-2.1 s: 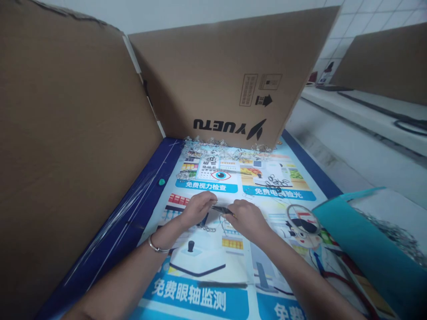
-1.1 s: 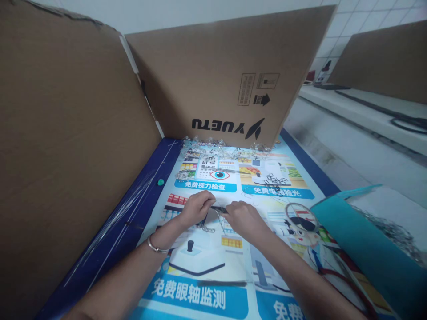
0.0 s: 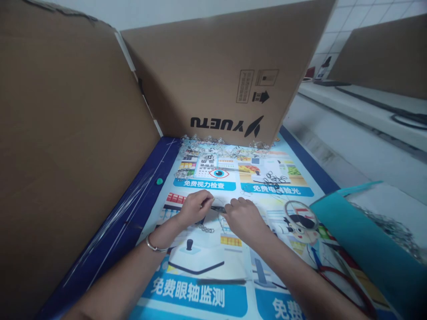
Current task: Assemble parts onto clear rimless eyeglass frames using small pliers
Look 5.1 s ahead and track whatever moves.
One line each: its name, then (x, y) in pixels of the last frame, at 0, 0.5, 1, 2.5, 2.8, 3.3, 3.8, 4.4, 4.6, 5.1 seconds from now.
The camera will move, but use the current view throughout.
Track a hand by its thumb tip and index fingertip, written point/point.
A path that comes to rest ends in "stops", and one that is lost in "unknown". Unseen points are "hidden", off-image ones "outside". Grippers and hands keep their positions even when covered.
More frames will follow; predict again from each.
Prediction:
small dark pliers: (223, 210) (223, 209) (223, 209) (218, 211) (220, 210) (224, 204) (213, 212) (225, 204) stops
clear rimless eyeglass frame: (211, 217) (212, 216) (211, 216) (204, 213) (206, 211) (206, 205) (205, 210) (212, 211) stops
left hand: (211, 200)/(212, 203) (211, 200)/(213, 203) (210, 200)/(214, 204) (201, 192)/(201, 194) (201, 194)/(201, 196) (199, 192)/(200, 195) (202, 194)/(202, 195) (208, 196)/(213, 196) (211, 196)/(214, 198) (212, 198)/(214, 201)
right hand: (224, 214)/(229, 213) (224, 215)/(230, 214) (223, 214)/(230, 215) (211, 222)/(222, 214) (212, 215)/(222, 213) (219, 206)/(228, 214) (210, 218)/(218, 224) (221, 207)/(228, 213) (221, 207)/(229, 214) (222, 206)/(226, 211)

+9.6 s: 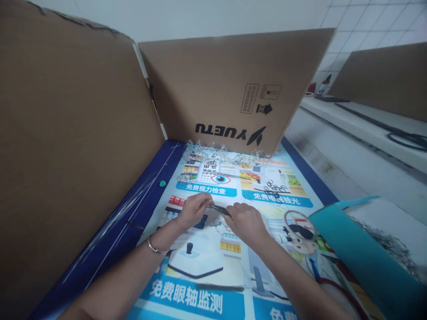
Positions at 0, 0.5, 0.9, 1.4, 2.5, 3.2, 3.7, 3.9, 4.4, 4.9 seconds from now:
small dark pliers: (223, 211) (223, 211) (224, 213) (226, 209) (225, 210) (226, 211) (227, 210) (226, 211) (226, 210) (232, 207)
clear rimless eyeglass frame: (212, 215) (212, 215) (213, 216) (211, 213) (211, 213) (213, 214) (213, 214) (214, 213) (213, 213) (209, 207)
left hand: (211, 201)/(213, 205) (210, 201)/(213, 205) (210, 202)/(214, 206) (209, 201)/(215, 202) (209, 203)/(216, 204) (210, 203)/(217, 205) (211, 204)/(217, 205) (212, 204)/(217, 205) (212, 204)/(216, 204) (204, 192)/(207, 196)

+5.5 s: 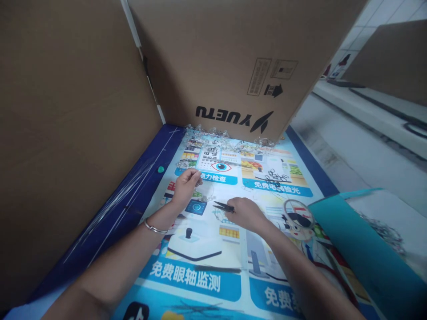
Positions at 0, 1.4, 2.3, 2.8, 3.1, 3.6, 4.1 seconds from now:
clear rimless eyeglass frame: (206, 190) (213, 196) (213, 195) (205, 193) (211, 199) (213, 206) (215, 207)
left hand: (200, 173)/(201, 177) (205, 177)/(204, 182) (205, 177)/(202, 185) (200, 173)/(198, 179) (208, 181)/(207, 186) (217, 191)/(215, 196) (216, 190)/(218, 189)
right hand: (229, 212)/(230, 213) (226, 204)/(227, 207) (227, 205)/(227, 209) (232, 200)/(232, 202) (233, 202)/(229, 204) (230, 206)/(226, 209) (231, 205)/(227, 206)

